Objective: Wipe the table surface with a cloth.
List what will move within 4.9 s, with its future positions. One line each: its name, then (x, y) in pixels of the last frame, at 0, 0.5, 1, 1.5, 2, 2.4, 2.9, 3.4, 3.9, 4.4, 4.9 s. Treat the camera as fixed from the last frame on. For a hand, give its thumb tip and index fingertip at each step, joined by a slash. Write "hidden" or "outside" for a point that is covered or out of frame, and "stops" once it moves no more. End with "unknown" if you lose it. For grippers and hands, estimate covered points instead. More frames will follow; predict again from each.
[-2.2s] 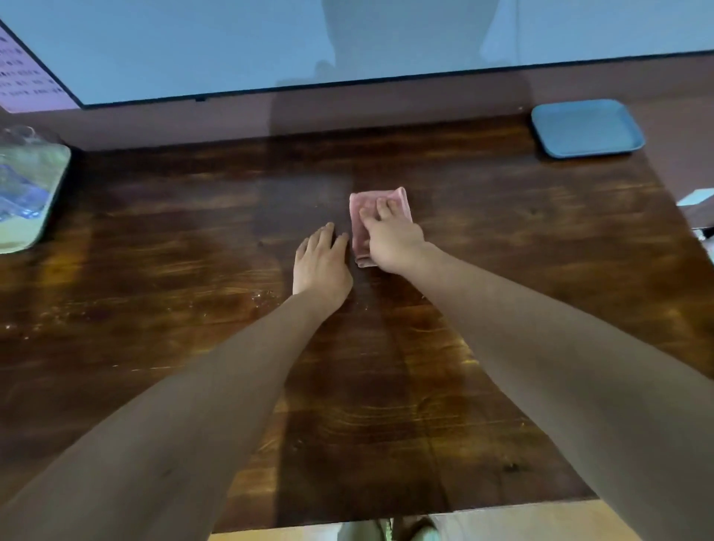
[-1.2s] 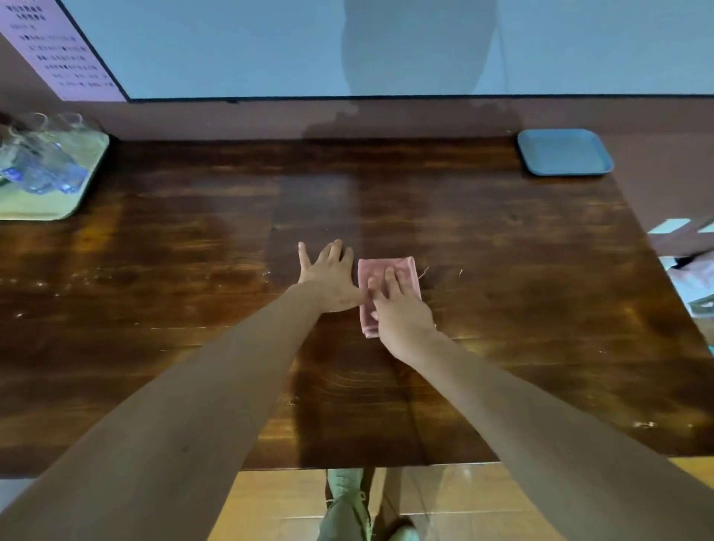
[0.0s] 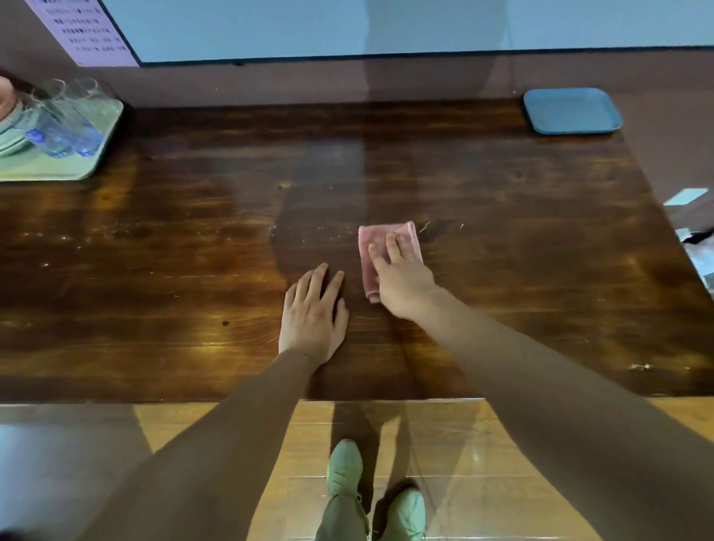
folded pink cloth: (389, 260) (387, 257) (391, 337) (391, 341) (387, 323) (374, 319) (375, 344) (379, 305) (375, 242) (376, 258) (376, 268)
left hand: (339, 299)/(335, 274) (341, 303)/(334, 278) (338, 316)/(332, 288) (333, 315)/(329, 287) (329, 311)/(330, 291) (321, 301)/(322, 282) (321, 286)/(322, 277) (321, 283)/(326, 261) stops
right hand: (372, 288)/(374, 238) (372, 278)/(372, 234) (367, 370)/(377, 309) (366, 366)/(377, 314) (365, 344)/(370, 296) (347, 351)/(355, 294) (350, 376)/(361, 316) (353, 332)/(365, 276) (360, 258)/(363, 218) (355, 282)/(364, 233) (352, 299)/(364, 243)

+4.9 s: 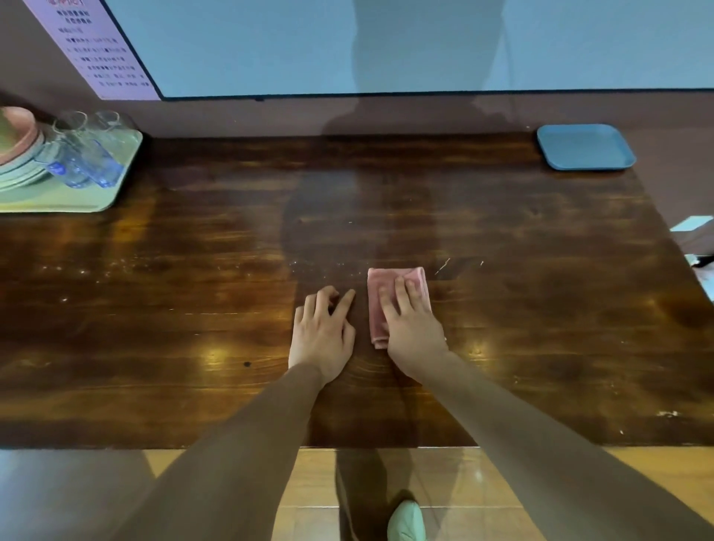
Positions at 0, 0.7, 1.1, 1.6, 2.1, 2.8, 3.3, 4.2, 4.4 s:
folded pink cloth: (398, 306) (396, 285) (392, 243) (389, 229) (388, 229) (387, 204) (385, 167) (378, 177) (375, 156)
left hand: (345, 319)/(344, 294) (348, 297)/(348, 292) (351, 287)/(345, 240) (349, 238)/(345, 228) (353, 244)/(347, 185) (359, 225)/(349, 184) (351, 194)/(347, 184) (337, 190)/(335, 173) (338, 190)/(334, 176)
right hand: (374, 337)/(386, 281) (378, 310)/(382, 261) (376, 257)/(375, 222) (367, 255)/(372, 208) (368, 255)/(372, 209) (366, 230)/(375, 183) (374, 187)/(375, 150) (367, 192)/(366, 157) (363, 170)/(363, 141)

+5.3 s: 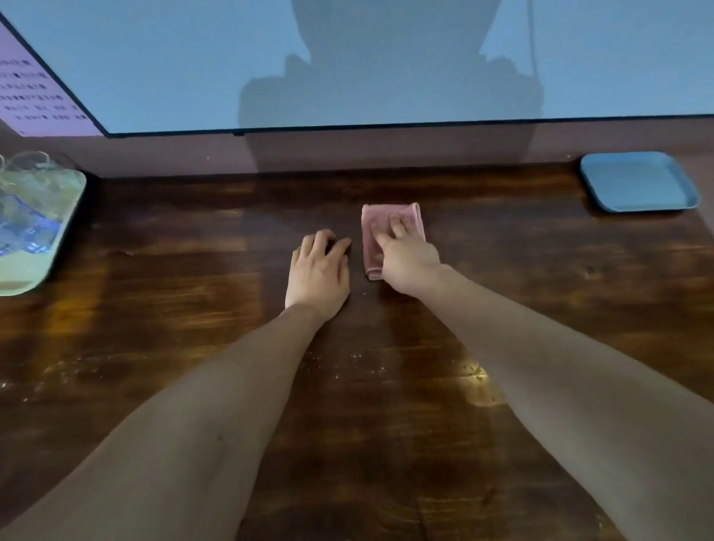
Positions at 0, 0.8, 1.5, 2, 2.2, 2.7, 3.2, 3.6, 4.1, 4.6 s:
folded pink cloth: (394, 240) (402, 293) (410, 339) (408, 334) (419, 388) (417, 379) (425, 444) (428, 476) (423, 449) (425, 503)
left hand: (341, 259)/(343, 243) (359, 279)/(350, 253) (349, 341)/(363, 300) (358, 402)/(356, 347) (354, 432)/(355, 383) (362, 476)/(358, 440) (360, 496)/(354, 449) (357, 499)/(351, 457) (353, 508)/(346, 461) (346, 512)/(337, 466)
right hand: (383, 262)/(377, 218) (377, 331)/(385, 268) (381, 378)/(392, 309) (387, 356)/(384, 307) (393, 423)/(395, 357) (397, 405)/(394, 352) (393, 490)/(400, 410) (398, 511)/(407, 443) (397, 484)/(398, 415) outside/(398, 462)

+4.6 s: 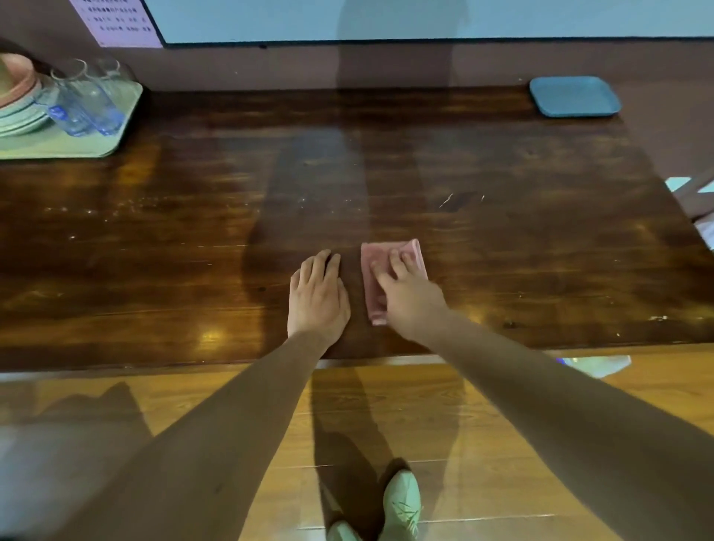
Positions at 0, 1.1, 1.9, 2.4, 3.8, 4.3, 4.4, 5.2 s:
folded pink cloth: (394, 280) (383, 312) (381, 254) (376, 249) (373, 202) (367, 167) (368, 179) (369, 160)
left hand: (337, 280)/(332, 258) (334, 267)/(332, 255) (331, 262)/(333, 239) (329, 259)/(331, 239) (326, 228)/(313, 193) (329, 179)/(325, 181) (330, 165)/(327, 166) (324, 149)/(322, 144)
right hand: (370, 311)/(375, 253) (356, 349)/(367, 281) (355, 286)/(367, 228) (351, 278)/(362, 223) (352, 229)/(358, 182) (349, 190)/(353, 147) (349, 205)/(354, 158) (351, 183)/(358, 139)

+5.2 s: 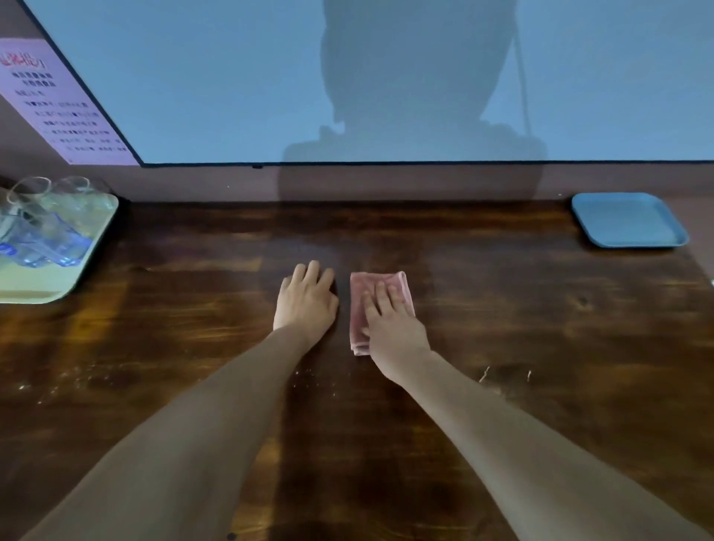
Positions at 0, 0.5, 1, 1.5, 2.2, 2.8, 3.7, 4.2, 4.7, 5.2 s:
folded pink cloth: (382, 311) (373, 248) (364, 226) (364, 227) (362, 234) (365, 259) (365, 293) (368, 309) (371, 408) (375, 406)
left hand: (326, 294)/(324, 284) (328, 284)/(324, 257) (325, 281)/(322, 257) (323, 280)/(320, 258) (318, 284)/(319, 263) (319, 293)/(323, 276) (321, 317)/(328, 288) (318, 330)/(328, 310) (310, 369)/(323, 332) (314, 442)/(314, 380)
right hand: (359, 340)/(369, 283) (359, 264)/(361, 226) (350, 240)/(355, 207) (351, 245)/(353, 210) (350, 252)/(351, 217) (354, 281)/(351, 239) (354, 315)/(351, 271) (344, 334)/(353, 285) (339, 449)/(354, 376) (342, 443)/(357, 373)

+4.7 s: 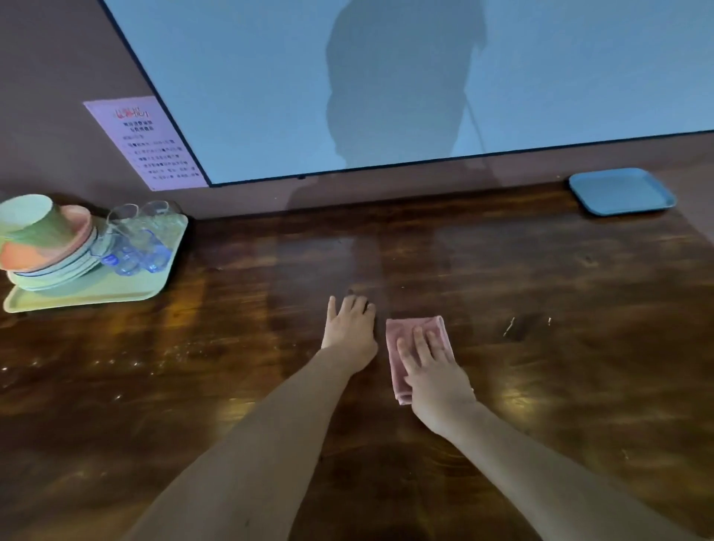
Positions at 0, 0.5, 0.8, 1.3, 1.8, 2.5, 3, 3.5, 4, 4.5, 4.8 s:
folded pink cloth: (419, 357) (423, 354) (422, 354) (436, 418) (429, 385) (430, 403) (435, 428) (436, 489) (432, 475) (414, 367) (424, 410)
left hand: (366, 330)/(371, 302) (377, 385)/(371, 336) (380, 414)/(380, 381) (385, 438)/(377, 397) (379, 442)/(372, 409) (376, 450)/(369, 418) (372, 452)/(366, 418) (367, 432)/(362, 421) (371, 417)/(366, 405) (367, 402)/(368, 378) (369, 391)/(367, 383)
right hand: (396, 393)/(402, 332) (399, 387)/(404, 329) (404, 384)/(402, 329) (409, 449)/(415, 386) (414, 407)/(411, 361) (415, 433)/(416, 377) (409, 460)/(418, 397) (403, 531)/(415, 448) (402, 516)/(413, 439) (390, 396)/(396, 339) (398, 446)/(404, 381)

